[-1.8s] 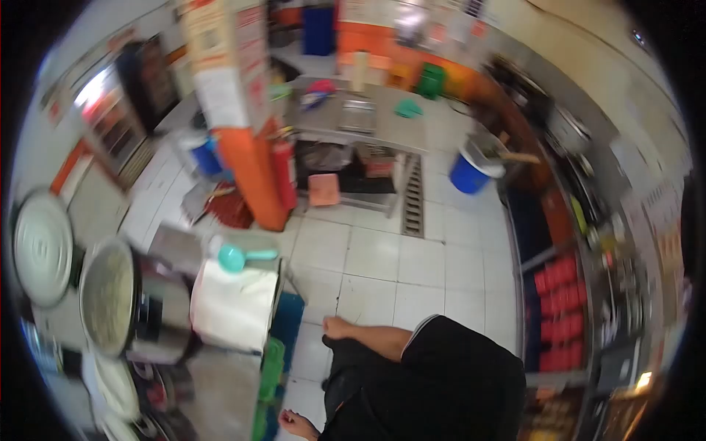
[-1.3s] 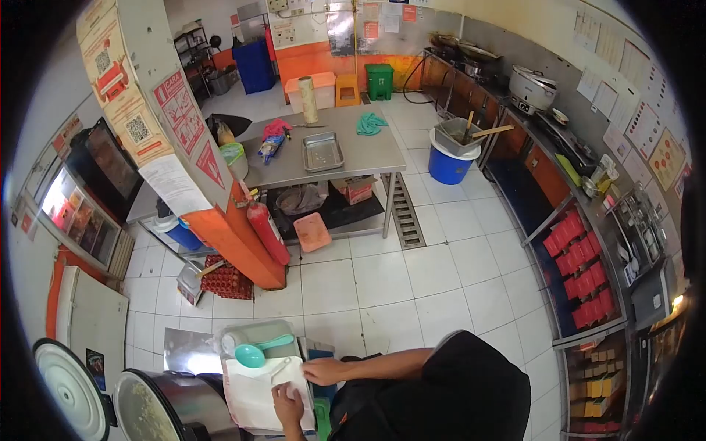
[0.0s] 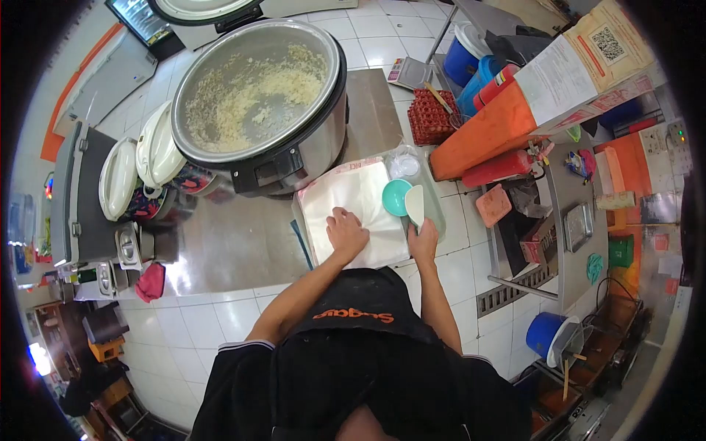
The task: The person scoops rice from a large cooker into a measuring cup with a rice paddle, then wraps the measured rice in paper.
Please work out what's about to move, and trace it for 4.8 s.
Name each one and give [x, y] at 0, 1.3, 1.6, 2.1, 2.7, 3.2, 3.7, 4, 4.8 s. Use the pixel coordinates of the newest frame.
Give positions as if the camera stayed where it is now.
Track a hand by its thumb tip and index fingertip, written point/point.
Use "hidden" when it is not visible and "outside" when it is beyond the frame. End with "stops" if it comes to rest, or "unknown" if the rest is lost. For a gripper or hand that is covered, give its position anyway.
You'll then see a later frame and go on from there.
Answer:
teal measuring cup: [397, 198] [360, 208] [375, 208] [383, 191] [339, 203] [238, 238] [224, 216] [222, 216] [223, 208]
white rice paddle: [415, 204] [382, 210] [398, 212] [404, 197] [374, 187] [334, 68] [267, 109] [246, 125] [264, 94]
left hand: [362, 232]/[353, 222] [300, 251]/[292, 251] [312, 228]/[293, 218] [350, 238]/[336, 210] [366, 216]/[359, 194] [256, 241]/[257, 237] [268, 184]/[245, 193] [273, 187]/[244, 194] [264, 184]/[247, 187]
right hand: [410, 225]/[418, 221] [374, 234]/[385, 232] [384, 232]/[393, 232] [393, 214]/[400, 214] [368, 215]/[372, 209] [345, 88]/[339, 77] [235, 106]/[238, 105] [254, 102]/[257, 100] [273, 79]/[275, 78]

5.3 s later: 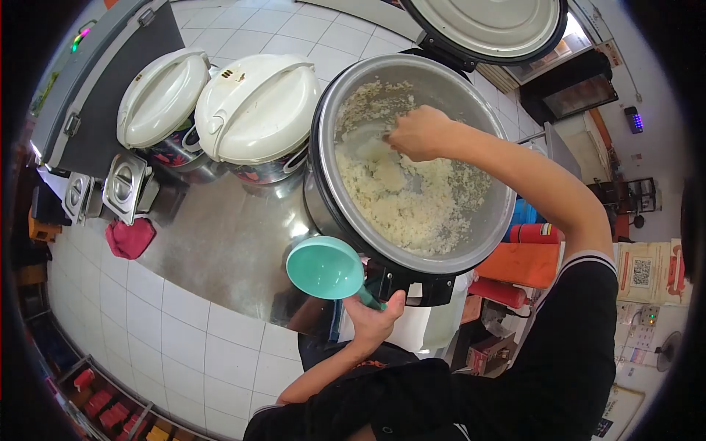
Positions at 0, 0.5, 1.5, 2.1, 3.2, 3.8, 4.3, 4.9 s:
teal measuring cup: [325, 268] [328, 266] [326, 266] [322, 274] [304, 279] [309, 275] [284, 343] [482, 344]
white rice paddle: [382, 152] [416, 157] [446, 186] [431, 224] [327, 184] [348, 149] [397, 171] [352, 258]
left hand: [405, 293]/[360, 263] [404, 293]/[358, 261] [401, 292]/[355, 263] [399, 300]/[346, 268] [381, 305]/[332, 280] [386, 300]/[330, 273] [348, 353]/[351, 327] [452, 376]/[468, 352]
right hand: [413, 142]/[412, 142] [443, 150]/[438, 147] [466, 180]/[470, 174] [438, 205]/[445, 201] [371, 173]/[382, 177] [393, 145]/[400, 144] [494, 261]/[488, 258] [459, 379]/[463, 349]

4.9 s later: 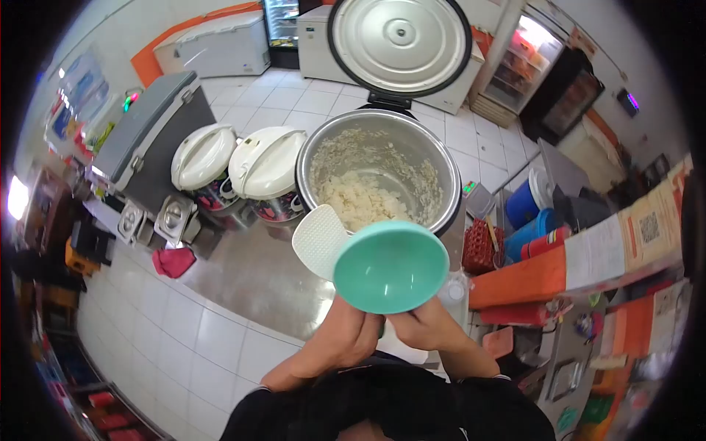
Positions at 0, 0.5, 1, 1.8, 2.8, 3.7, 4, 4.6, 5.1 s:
teal measuring cup: [390, 267] [365, 172] [373, 225] [428, 134] [451, 147] [392, 321] [461, 253] [451, 197] [412, 227]
white rice paddle: [320, 240] [305, 261] [269, 227] [414, 130] [409, 138] [365, 184] stops
round portion of rice: hidden hidden [374, 231] [401, 131] [453, 139] [408, 291] [396, 323] stops
left hand: [370, 296]/[374, 268] [296, 282]/[273, 256] [263, 255]/[258, 233] [416, 160]/[414, 158] [408, 156]/[398, 151] [368, 351]/[367, 299] [364, 341]/[353, 313] [365, 339]/[362, 337] [365, 341]/[366, 333]
right hand: [379, 301]/[373, 270] [384, 166]/[383, 159] [390, 213]/[392, 209] [431, 164]/[426, 165] [450, 174]/[451, 175] [403, 336]/[408, 320] [454, 291]/[488, 270] [452, 226]/[458, 200] [407, 361]/[412, 340]

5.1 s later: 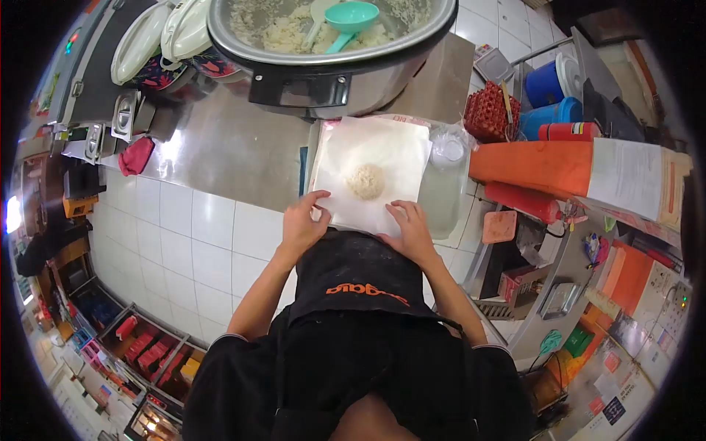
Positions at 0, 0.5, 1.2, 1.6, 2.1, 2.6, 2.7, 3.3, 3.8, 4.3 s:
white wrapping paper sheet: [367, 179] [371, 179] [370, 182] [369, 181] [369, 202] [364, 202] [364, 199] [360, 191] [358, 198] [363, 207]
left hand: [326, 207]/[327, 195] [320, 216]/[327, 208] [325, 187]/[322, 198] [351, 207]/[351, 196] [357, 220]/[370, 207] [345, 211]/[356, 201] [332, 204]/[342, 195] [334, 202]/[340, 197] [357, 228]/[365, 214] [357, 247]/[367, 237]
right hand: [381, 235]/[388, 208] [399, 234]/[399, 229] [409, 198]/[411, 201] [392, 154]/[399, 143] [378, 202]/[374, 193] [386, 220]/[378, 201] [405, 211]/[400, 193] [388, 186]/[383, 167] [380, 214]/[369, 203] [384, 225]/[374, 214]

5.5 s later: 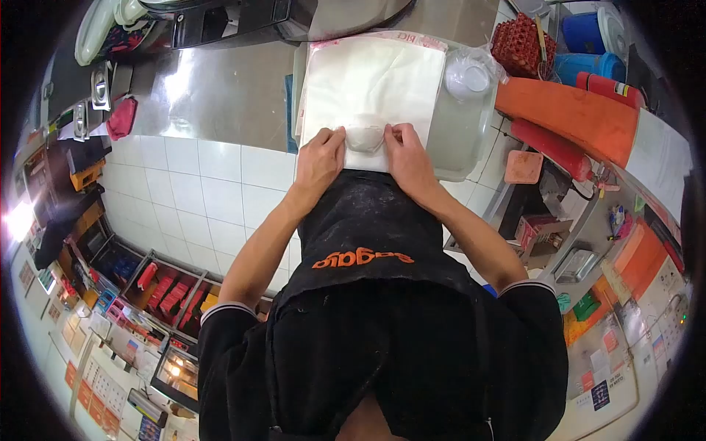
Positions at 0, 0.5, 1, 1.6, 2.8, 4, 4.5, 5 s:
teal measuring cup: hidden hidden hidden outside hidden [614, 40] outside outside
white rice paddle: hidden hidden hidden outside outside outside [93, 89] hidden
white wrapping paper sheet: [365, 133] [361, 136] [348, 123] [297, 130] [156, 78] stops
left hand: [343, 139]/[341, 136] [337, 138]/[342, 127] [319, 113]/[329, 109] [274, 153]/[274, 120] unknown
right hand: [387, 140]/[392, 131] [382, 136]/[362, 126] [351, 138]/[343, 119] [280, 135]/[289, 108] unknown

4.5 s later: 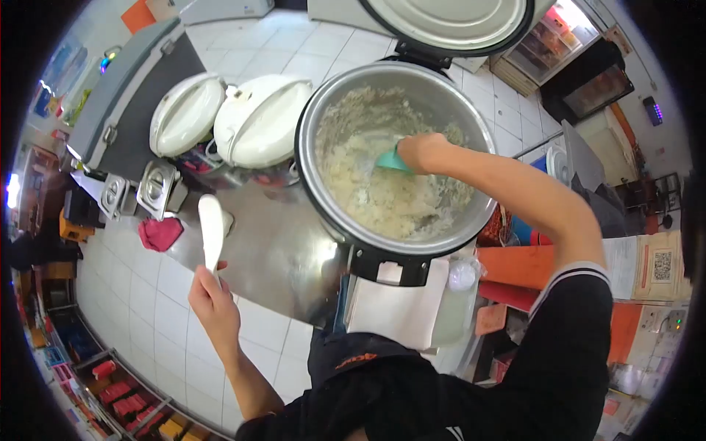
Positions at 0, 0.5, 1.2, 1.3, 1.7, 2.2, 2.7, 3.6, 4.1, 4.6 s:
teal measuring cup: [393, 159] [401, 192] [468, 111] [464, 105] [465, 110] [480, 121] [507, 129] [397, 310] [466, 265] [466, 265]
white rice paddle: [211, 225] [262, 181] [481, 108] [472, 98] [438, 121] [495, 118] [433, 116] [358, 177] stops
round portion of rice: hidden [399, 202] [451, 99] [449, 95] [469, 104] [466, 108] [509, 120] [427, 267] [396, 308] [396, 308]
left hand: [206, 265]/[225, 272] [239, 234]/[241, 206] [480, 150]/[473, 138] [469, 131]/[460, 128] [442, 154]/[434, 158] [489, 156]/[482, 143] [433, 147]/[418, 151] unknown
right hand: [415, 164]/[411, 158] [434, 190]/[432, 186] [474, 145]/[463, 143] [473, 149]/[465, 150] [475, 152]/[472, 154] [482, 165]/[476, 169] [505, 176]/[500, 177] [408, 329]/[415, 313] [490, 295]/[518, 247] [409, 345]/[411, 337]

